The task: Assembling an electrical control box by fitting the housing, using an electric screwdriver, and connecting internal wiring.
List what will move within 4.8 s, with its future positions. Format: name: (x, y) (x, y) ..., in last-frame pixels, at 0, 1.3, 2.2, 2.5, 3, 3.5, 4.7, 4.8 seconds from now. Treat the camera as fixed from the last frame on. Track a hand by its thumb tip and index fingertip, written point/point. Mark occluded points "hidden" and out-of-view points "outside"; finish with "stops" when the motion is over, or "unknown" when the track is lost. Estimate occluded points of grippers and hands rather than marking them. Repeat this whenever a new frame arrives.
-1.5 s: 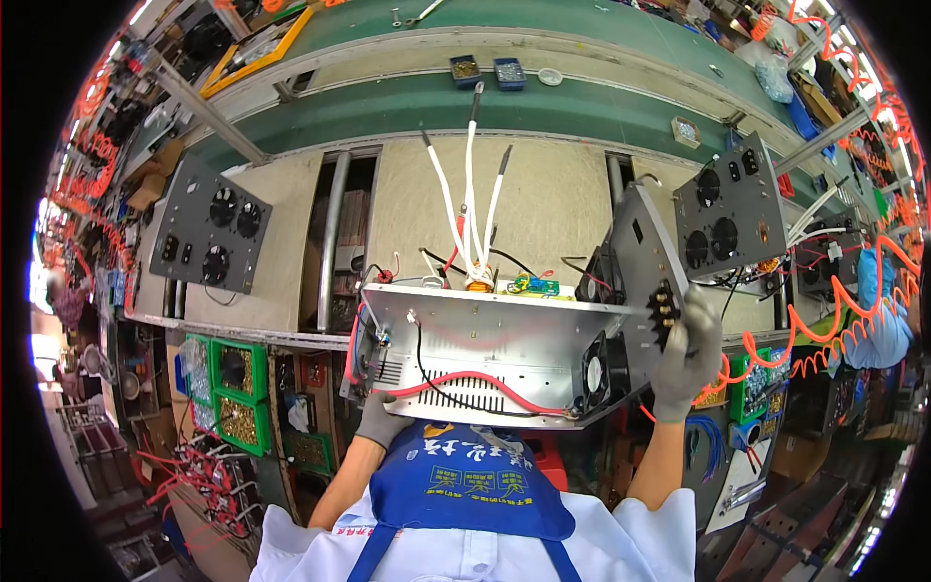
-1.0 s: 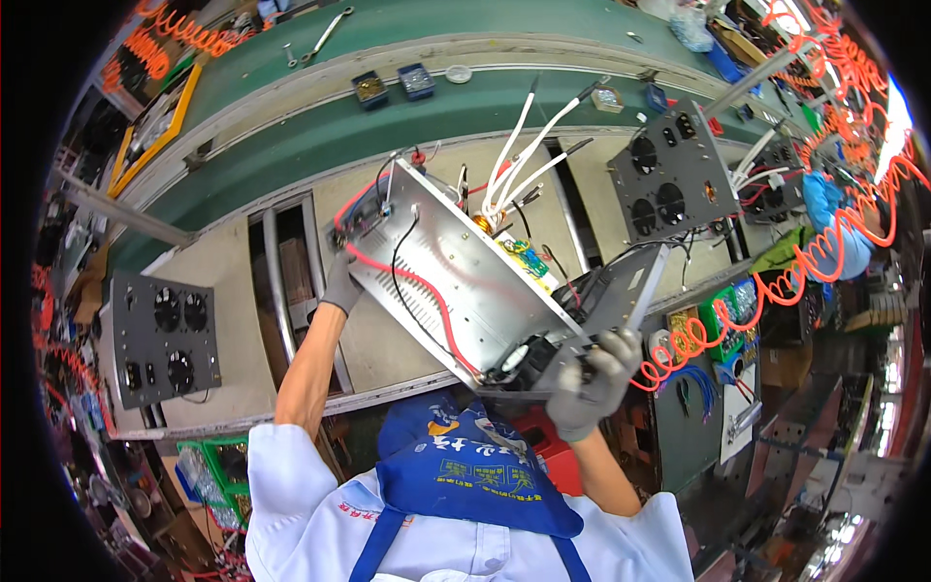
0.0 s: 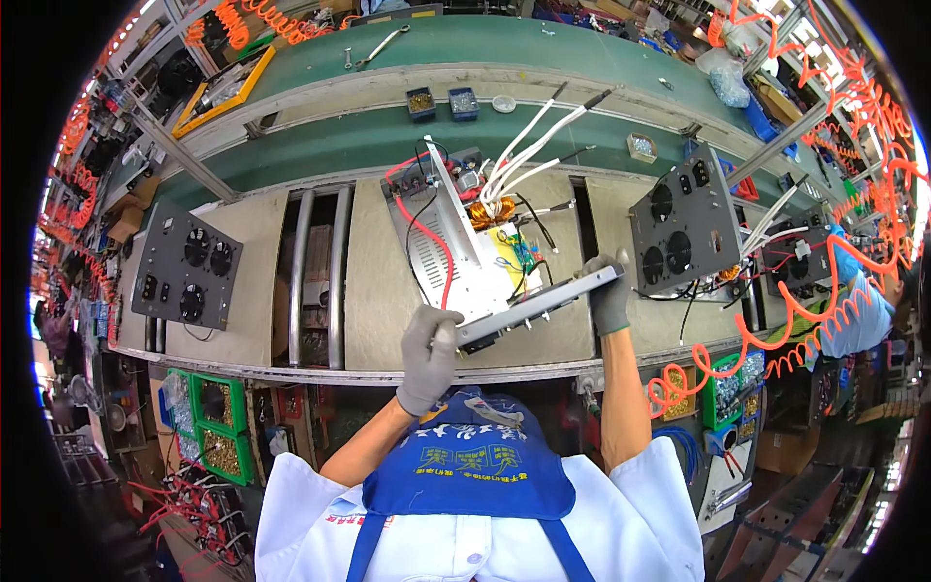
open metal control box chassis with transformer and white cables: (477, 247) (407, 214) (420, 229) (417, 244) (398, 249) (407, 240) (426, 241) (426, 241)
left hand: (452, 326)/(460, 326) (322, 233)/(318, 211) (339, 269)/(318, 238) (298, 265)/(293, 233) (306, 277)/(300, 245) (329, 272)/(319, 236) (402, 293)/(405, 287) (396, 288)/(401, 277)
right hand: (623, 252)/(599, 265) (505, 300)/(507, 299) (553, 228)/(562, 230) (541, 288)/(552, 291) (435, 306)/(455, 248) (474, 158)/(486, 160) (388, 248)/(390, 260) (377, 227)/(376, 237)

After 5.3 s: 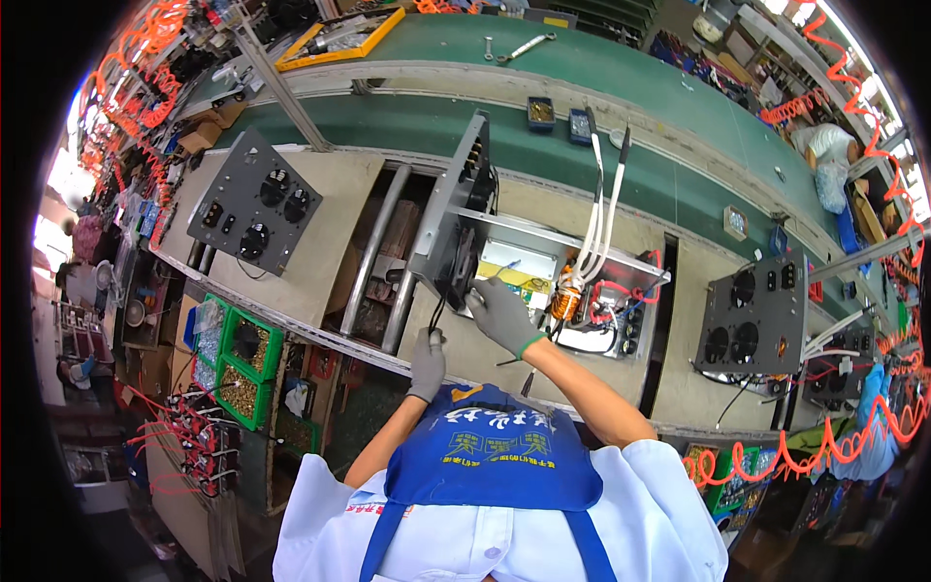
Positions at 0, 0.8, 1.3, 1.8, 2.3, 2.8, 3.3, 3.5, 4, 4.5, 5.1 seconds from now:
left hand: (436, 335)/(437, 332) (505, 272)/(503, 265) (500, 275)/(495, 272) (485, 331)/(479, 327) (520, 281)/(522, 271) (517, 283)/(518, 283) (508, 283)/(505, 285) (495, 269)/(501, 271) (516, 278)/(512, 281) (517, 292)/(516, 289) (517, 309)/(515, 305)
right hand: (473, 297)/(475, 283) (515, 258)/(517, 260) (511, 266)/(507, 270) (537, 286)/(537, 285) (538, 285)/(539, 275) (536, 285)/(531, 278) (523, 293)/(517, 290) (519, 307)/(516, 303) (532, 293)/(535, 284) (533, 304)/(534, 291) (532, 313)/(527, 308)

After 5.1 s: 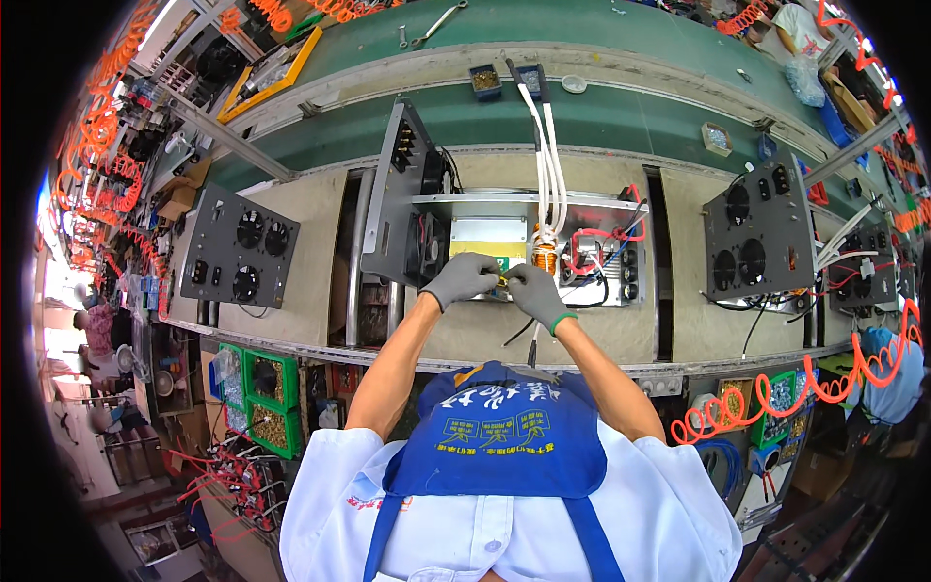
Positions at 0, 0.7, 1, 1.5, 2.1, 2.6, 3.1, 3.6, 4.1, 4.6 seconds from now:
left hand: (495, 280)/(495, 277) (496, 280)/(492, 281) (493, 281)/(496, 284) (452, 238)/(457, 233) (461, 285)/(461, 278) (475, 280)/(477, 279) (477, 285)/(479, 288) (474, 276)/(474, 289) (480, 313)/(472, 316) (459, 329)/(460, 332)
right hand: (513, 280)/(508, 276) (513, 289)/(513, 285) (510, 285)/(509, 281) (510, 285)/(512, 279) (489, 297)/(490, 288) (485, 291)/(487, 290) (487, 285)/(487, 292) (491, 283)/(493, 281) (501, 297)/(503, 291) (492, 301)/(493, 285)

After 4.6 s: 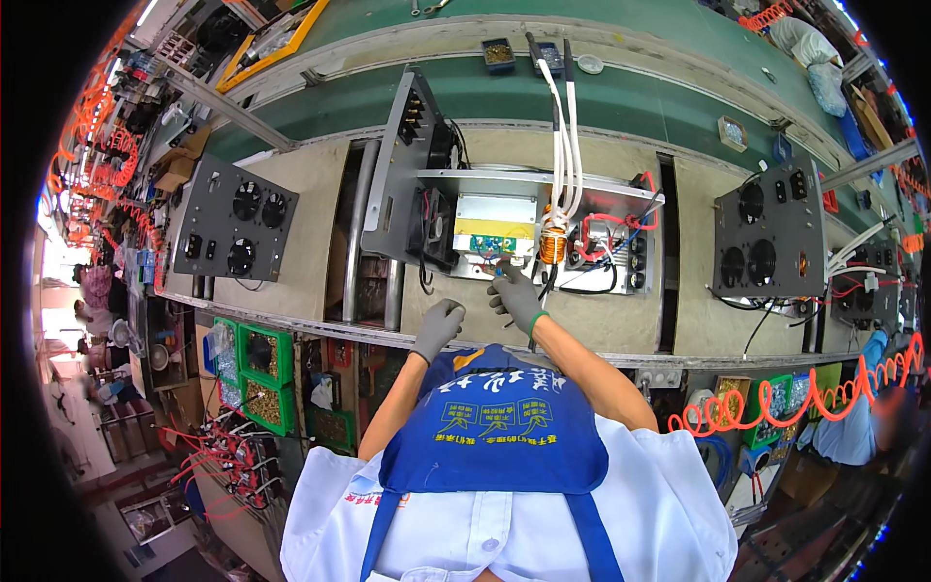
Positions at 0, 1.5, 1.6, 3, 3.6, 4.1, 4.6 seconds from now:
open metal control box chassis with transformer and white cables: (502, 217) (502, 217) (502, 217) (503, 201) (520, 207) (517, 195) (517, 195)
gray metal chassis with fan panel and red cable: (234, 220) (234, 220) (234, 220) (234, 220) (234, 220) (234, 220) (208, 234)
left hand: (461, 309)/(461, 311) (369, 238)/(373, 220) (368, 237)/(371, 217) (424, 254)/(431, 247) (441, 249)/(444, 243) (353, 279)/(347, 262) (189, 250)/(173, 246)
right hand: (496, 282)/(497, 265) (497, 327)/(508, 322) (501, 325)/(512, 320) (558, 342)/(599, 330) (572, 339)/(606, 329) (579, 336)/(613, 326) (554, 359)/(561, 361)

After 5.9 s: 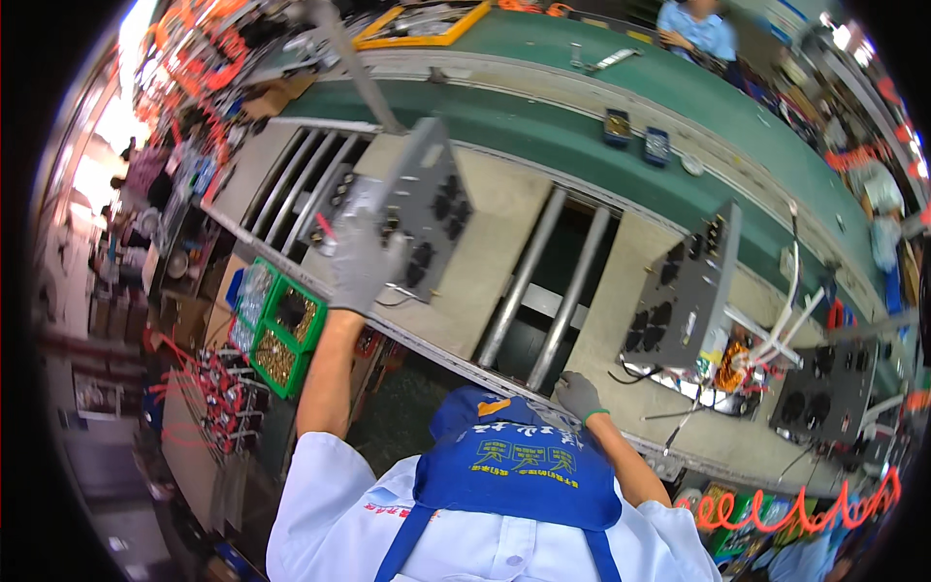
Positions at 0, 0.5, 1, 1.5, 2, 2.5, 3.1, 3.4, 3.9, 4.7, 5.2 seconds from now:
gray metal chassis with fan panel and red cable: (403, 215) (480, 268) (520, 285) (505, 314) (491, 324) (488, 341) stops
left hand: (402, 237)/(367, 212) (501, 332)/(491, 292) (392, 274)/(388, 266) (355, 259)/(352, 262) (359, 244)/(345, 253) (435, 256)/(437, 242) (539, 354)/(554, 352) (530, 263)/(539, 260) (526, 361)/(538, 360) (600, 230)/(602, 242) (579, 263)/(574, 278)
right hand: (560, 384)/(564, 375) (540, 354)/(551, 336) (546, 355)/(557, 350) (541, 376)/(553, 383) (546, 358)/(567, 368) (559, 292)/(580, 274) (568, 257)/(578, 257) (573, 350)/(578, 342) (570, 357)/(575, 346) stops

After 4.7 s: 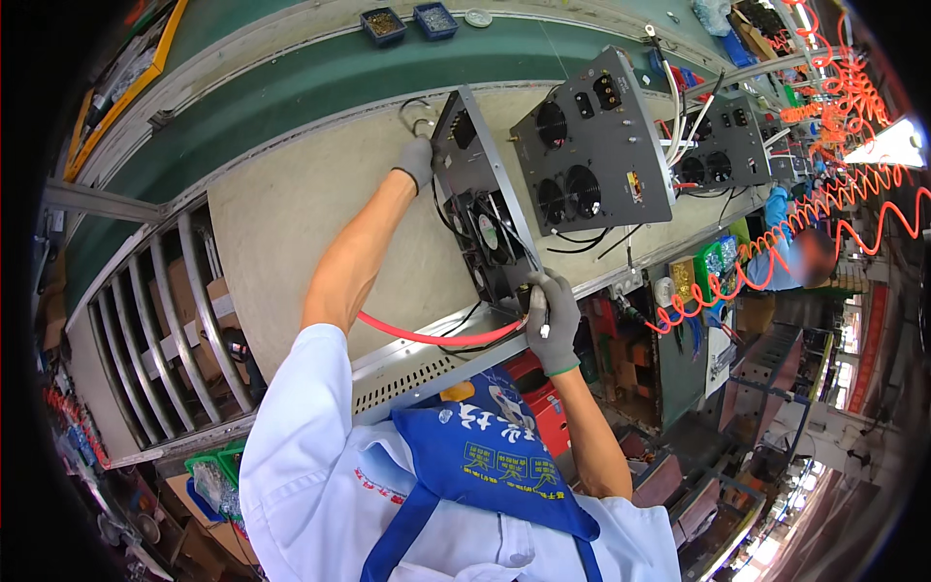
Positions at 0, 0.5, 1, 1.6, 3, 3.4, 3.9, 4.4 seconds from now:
gray metal chassis with fan panel and red cable: (444, 335) (444, 335) (444, 335) (444, 335) (437, 352) (436, 358) (426, 321) (407, 334)
left hand: (433, 136)/(443, 146) (440, 184)/(443, 199) (457, 170)/(453, 184) (439, 152)/(450, 171) (468, 357)/(446, 348) (396, 456)/(369, 437) (311, 416)/(288, 413) (337, 489)/(328, 485)
right hand: (540, 290)/(536, 275) (544, 294)/(538, 279) (546, 295)/(540, 281) (547, 297)/(542, 284) (540, 289)/(534, 277) (540, 277)/(534, 266) (529, 235)/(508, 238) (491, 332)/(505, 343)

